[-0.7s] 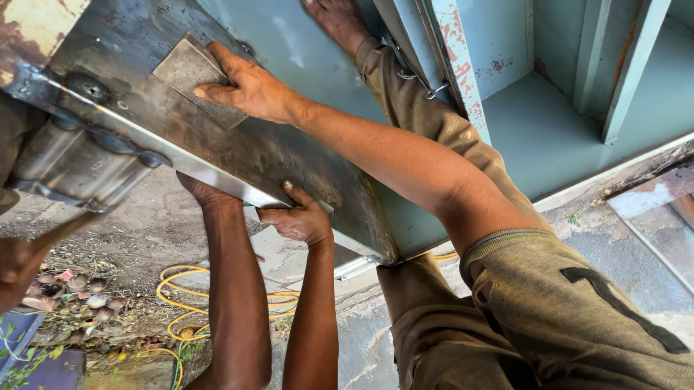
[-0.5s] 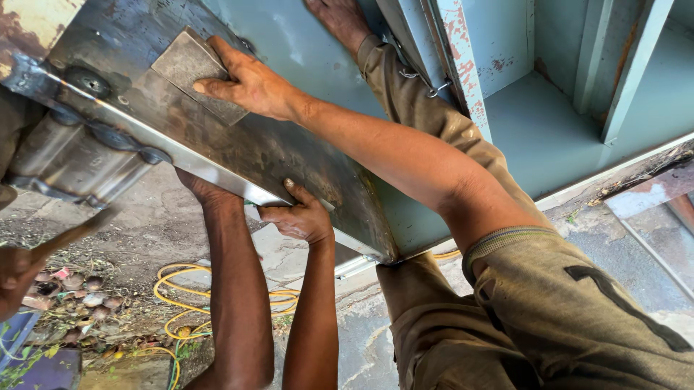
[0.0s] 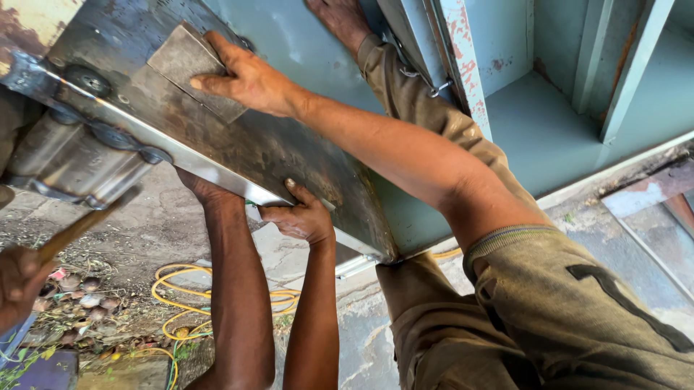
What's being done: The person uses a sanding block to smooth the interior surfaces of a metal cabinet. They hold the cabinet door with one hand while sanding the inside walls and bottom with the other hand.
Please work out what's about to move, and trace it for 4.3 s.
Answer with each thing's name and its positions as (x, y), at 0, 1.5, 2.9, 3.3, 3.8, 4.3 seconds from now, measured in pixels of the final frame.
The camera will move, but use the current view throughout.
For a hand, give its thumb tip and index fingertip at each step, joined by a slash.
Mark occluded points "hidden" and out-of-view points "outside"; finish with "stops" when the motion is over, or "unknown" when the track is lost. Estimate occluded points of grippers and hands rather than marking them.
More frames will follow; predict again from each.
rectangular grey sanding block: (195, 71) (259, 27) (221, 57) (221, 60) (238, 46) (208, 39)
dark metal cabinet door: (222, 132) (216, 113) (202, 119) stops
left hand: (291, 179)/(269, 199) (289, 182)/(264, 200) (290, 186)/(260, 203) (289, 186)/(256, 207) stops
right hand: (194, 83)/(204, 33) (261, 9)/outside (217, 71)/(206, 33) (219, 78)/(206, 38) (234, 50)/(224, 16) (199, 41)/(207, 4)

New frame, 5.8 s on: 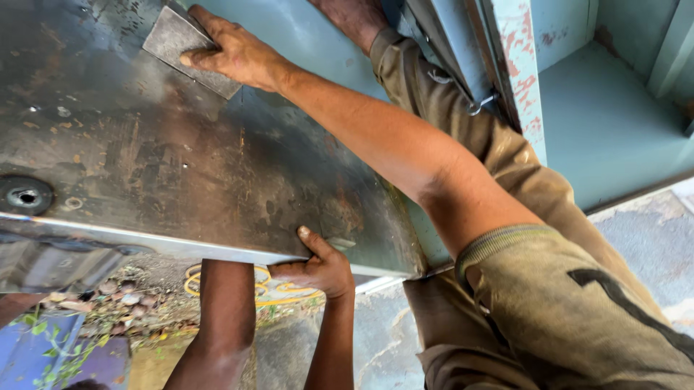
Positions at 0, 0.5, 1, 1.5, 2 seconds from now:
rectangular grey sanding block: (191, 52) (190, 51) (191, 51) (256, 29) (266, 21)
dark metal cabinet door: (195, 154) (195, 155) (195, 152) (196, 152) (211, 154)
left hand: (302, 227)/(266, 251) (303, 227)/(268, 248) (304, 226)/(270, 248) (306, 223)/(274, 245) (310, 219)/(281, 238)
right hand: (178, 58)/(189, 2) (179, 61)/(192, 3) (179, 59)/(192, 2) (249, 39)/(251, 4) (288, 3)/outside

